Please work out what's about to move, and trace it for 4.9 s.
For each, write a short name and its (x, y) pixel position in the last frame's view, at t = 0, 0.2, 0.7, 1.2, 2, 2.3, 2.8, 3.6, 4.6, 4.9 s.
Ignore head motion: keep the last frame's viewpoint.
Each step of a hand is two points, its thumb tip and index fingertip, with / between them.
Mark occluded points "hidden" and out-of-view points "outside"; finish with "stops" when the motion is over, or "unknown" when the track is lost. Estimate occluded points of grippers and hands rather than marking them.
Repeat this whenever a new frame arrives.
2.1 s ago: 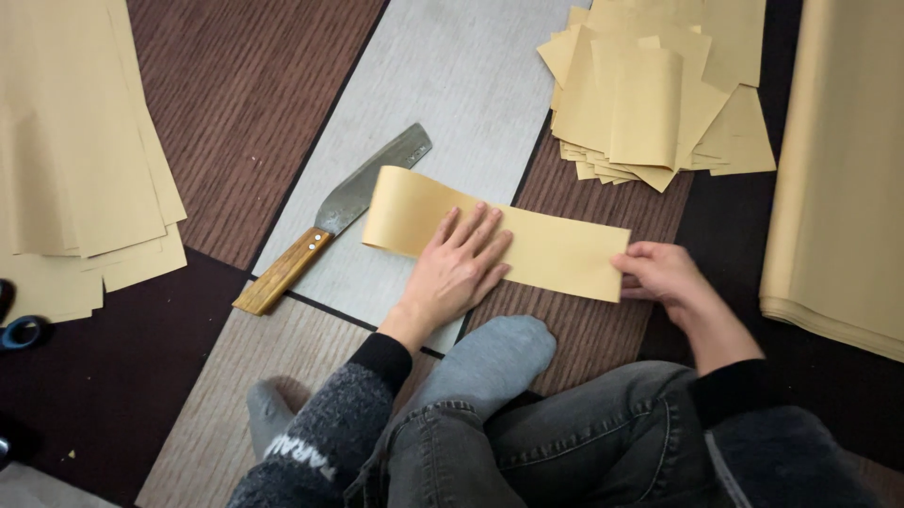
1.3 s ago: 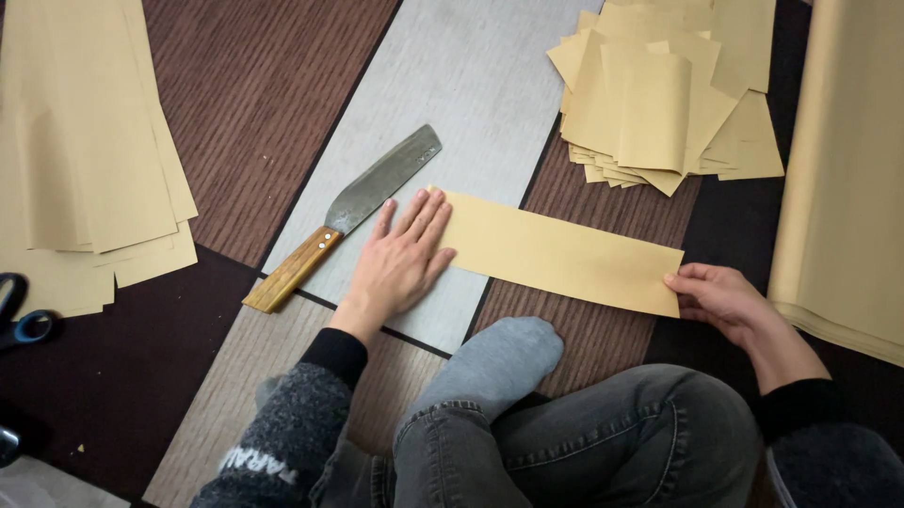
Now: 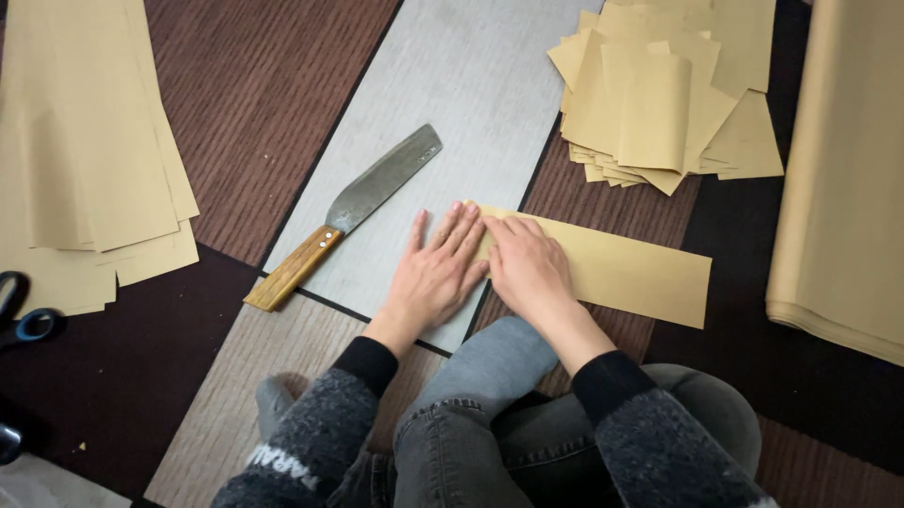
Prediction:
knife with wooden handle: (347, 213) (347, 213) (347, 213) (352, 211) (364, 216) (373, 210) (374, 224) (374, 202) (355, 266) (351, 281)
left hand: (488, 265)/(482, 219) (474, 274)/(472, 228) (357, 254)/(353, 222) (344, 253)/(324, 211) (366, 233)/(349, 224) (385, 217)/(371, 207) (391, 229)/(395, 221) (392, 204)/(395, 192) (379, 265)/(378, 272) (370, 285)/(375, 291)
right hand: (495, 250)/(486, 219) (492, 254)/(483, 226) (480, 259)/(478, 226) (474, 265)/(478, 234) (478, 267)/(481, 234) (479, 265)/(480, 234) (478, 267)/(481, 234) (476, 269)/(478, 236) (515, 273)/(503, 225) (512, 271)/(501, 225)

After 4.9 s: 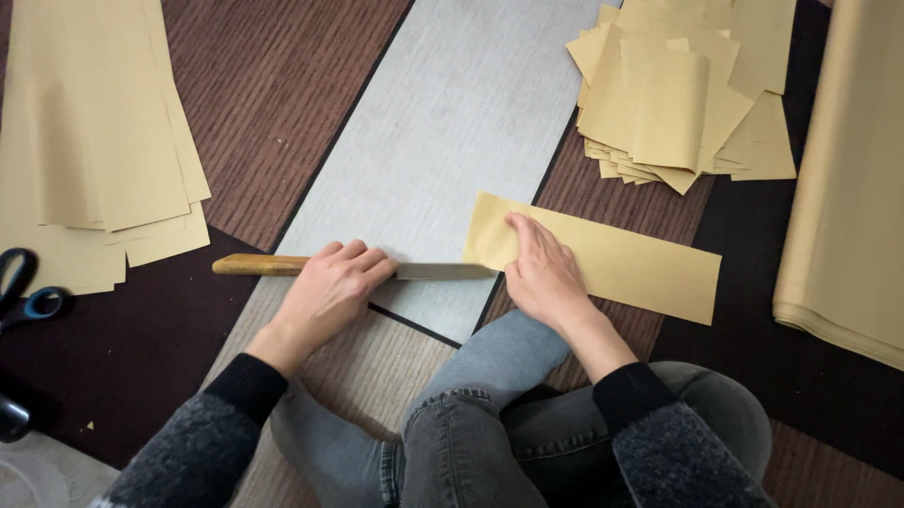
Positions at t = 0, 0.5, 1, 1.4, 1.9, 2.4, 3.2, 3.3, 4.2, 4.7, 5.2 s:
knife with wooden handle: (362, 268) (319, 231) (314, 234) (314, 234) (314, 234) (314, 234) (341, 229) (357, 220) (415, 233) (413, 231) (475, 227)
yellow paper strip: (592, 260) (599, 261) (600, 277) (592, 284) (595, 275) (581, 285) (611, 265) (613, 265) (619, 262) (618, 262) (593, 267)
left hand: (379, 273)/(384, 279) (344, 237)/(335, 200) (491, 239)/(470, 196) (515, 240)/(507, 251) (492, 227)/(492, 240) (482, 233)/(479, 242) (301, 275)/(281, 243) (322, 267)/(300, 240) (382, 267)/(370, 236) (383, 261)/(371, 233) (443, 260)/(431, 230)
right hand: (520, 264)/(511, 217) (514, 257)/(529, 205) (548, 251)/(558, 242) (558, 244)/(561, 227) (576, 252)/(580, 243) (571, 277)/(576, 275) (622, 245)/(619, 250) (626, 244)/(622, 249) (631, 238)/(628, 243) (630, 240)/(627, 245) (593, 241)/(597, 245)

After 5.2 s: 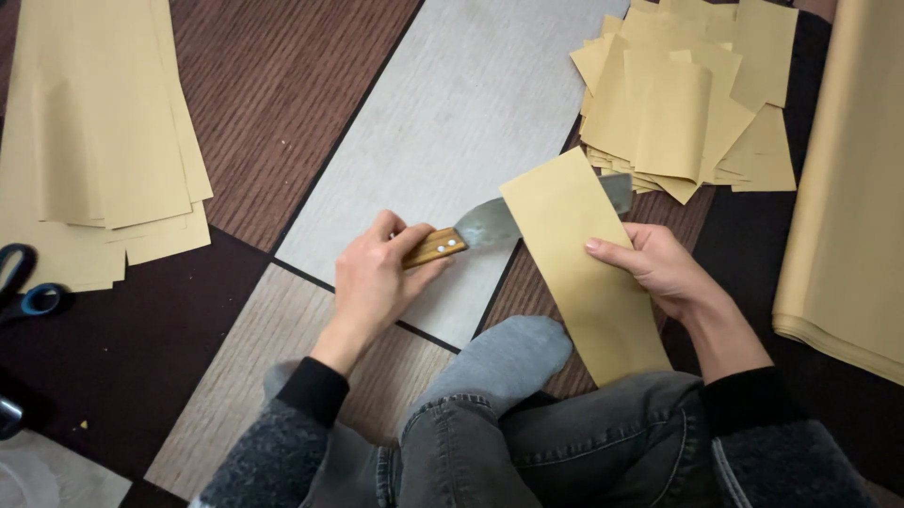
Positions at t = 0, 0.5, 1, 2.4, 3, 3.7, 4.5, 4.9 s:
knife with wooden handle: (477, 231) (476, 220) (413, 221) (460, 222) (484, 230) (483, 230) (477, 227) (474, 217)
left hand: (444, 264)/(433, 234) (444, 256)/(431, 226) (383, 260)/(370, 227) (423, 254)/(412, 224) (449, 263)/(439, 228) (451, 257)/(432, 220) (444, 253)/(426, 217) (439, 243)/(421, 205)
right hand: (594, 248)/(597, 252) (595, 253)/(599, 257) (604, 249)/(606, 253) (600, 259)/(603, 259) (591, 265)/(594, 266) (606, 261)/(601, 266) (613, 266)/(604, 268) (613, 275)/(600, 272)

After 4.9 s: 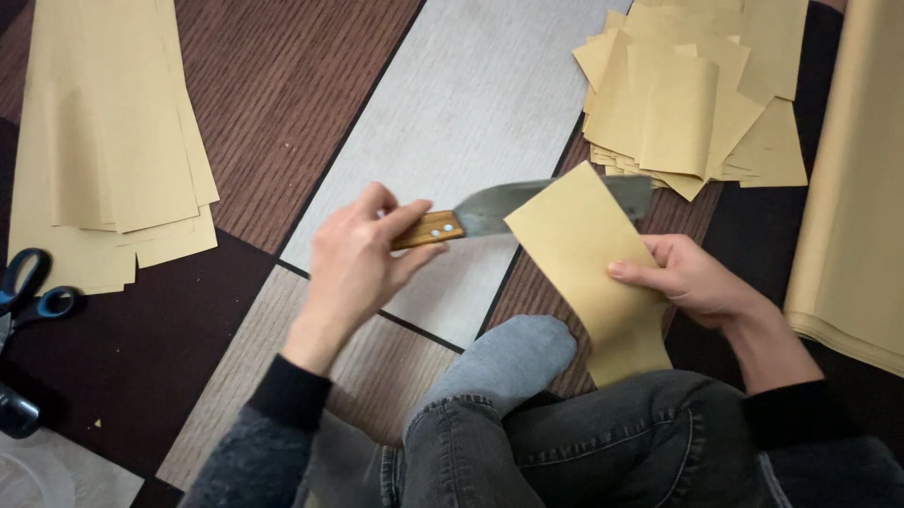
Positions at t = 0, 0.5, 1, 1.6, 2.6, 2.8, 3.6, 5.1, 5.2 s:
knife with wooden handle: (476, 217) (490, 224) (396, 168) (335, 181) stops
yellow paper strip: (605, 277) (595, 277) (589, 275) (585, 268) (492, 219) (489, 215) (508, 234) (508, 244) (507, 244)
yellow paper strip: hidden hidden (622, 353) (590, 276) (630, 265) (624, 250) stops
left hand: (442, 243)/(424, 205) (456, 248)/(439, 209) (372, 209)/(348, 180) (401, 219)/(381, 191) (440, 193)/(450, 189) (449, 182)/(448, 178) (492, 250)/(511, 202) (468, 254)/(471, 209) (468, 255)/(469, 211)
right hand: (617, 275)/(605, 273) (609, 279)/(599, 279) (611, 283)/(595, 273) (591, 255)/(594, 253) (617, 230)/(633, 179) (557, 272)/(569, 200) (565, 247)/(567, 258) stops

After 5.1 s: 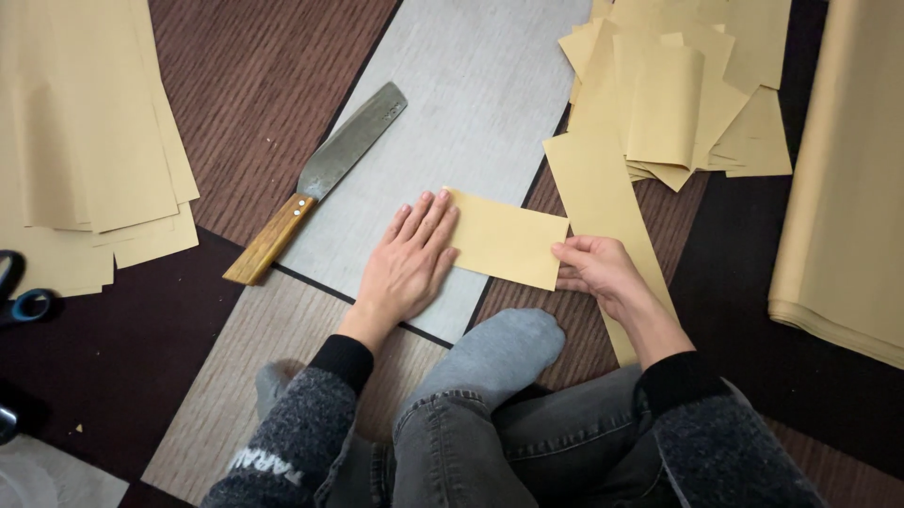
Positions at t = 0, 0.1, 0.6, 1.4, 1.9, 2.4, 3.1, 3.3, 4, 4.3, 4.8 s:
yellow paper strip: (497, 240) (497, 240) (498, 240) (503, 241) (523, 247) stops
left hand: (457, 252)/(459, 205) (457, 252)/(457, 207) (457, 252)/(457, 208) (462, 252)/(461, 208) (486, 258)/(486, 212) (486, 258)/(486, 208) (469, 309)/(473, 263) (466, 308)/(472, 264) (465, 288)/(471, 260) (468, 252)/(471, 231) (461, 267)/(466, 247)
right hand: (556, 247)/(556, 253) (556, 246)/(555, 253) (557, 247)/(557, 254) (558, 249)/(562, 255) (579, 228)/(589, 206) (500, 234)/(484, 211) (497, 251)/(477, 214) (487, 251)/(475, 218) (496, 232)/(483, 199) stops

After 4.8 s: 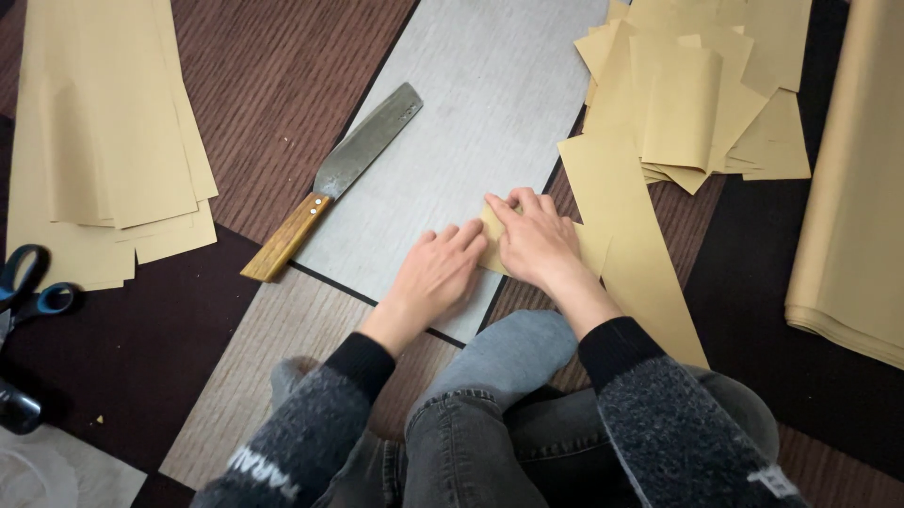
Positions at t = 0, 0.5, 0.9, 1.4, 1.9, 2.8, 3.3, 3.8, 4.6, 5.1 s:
knife with wooden handle: (336, 178) (336, 178) (336, 178) (336, 178) (336, 178) (336, 178) (330, 173) (395, 201) (419, 231) (416, 231)
yellow paper strip: (540, 247) (541, 248) (536, 248) (542, 270) (542, 241) (549, 267) (619, 241) (624, 249) stops
left hand: (472, 266)/(478, 246) (453, 296)/(461, 287) (444, 300)/(456, 286) (459, 283)/(469, 248) (486, 220)/(488, 223) (487, 220)/(491, 221) (321, 224)/(293, 178) (392, 237)/(366, 215) (397, 265)/(386, 229) (396, 263)/(385, 227)
right hand: (510, 232)/(491, 202) (506, 236)/(492, 203) (525, 225)/(542, 187) (540, 261)/(553, 247) (566, 235)/(574, 207) (552, 285)/(550, 282) (626, 252)/(619, 253) (631, 257)/(622, 257) stops

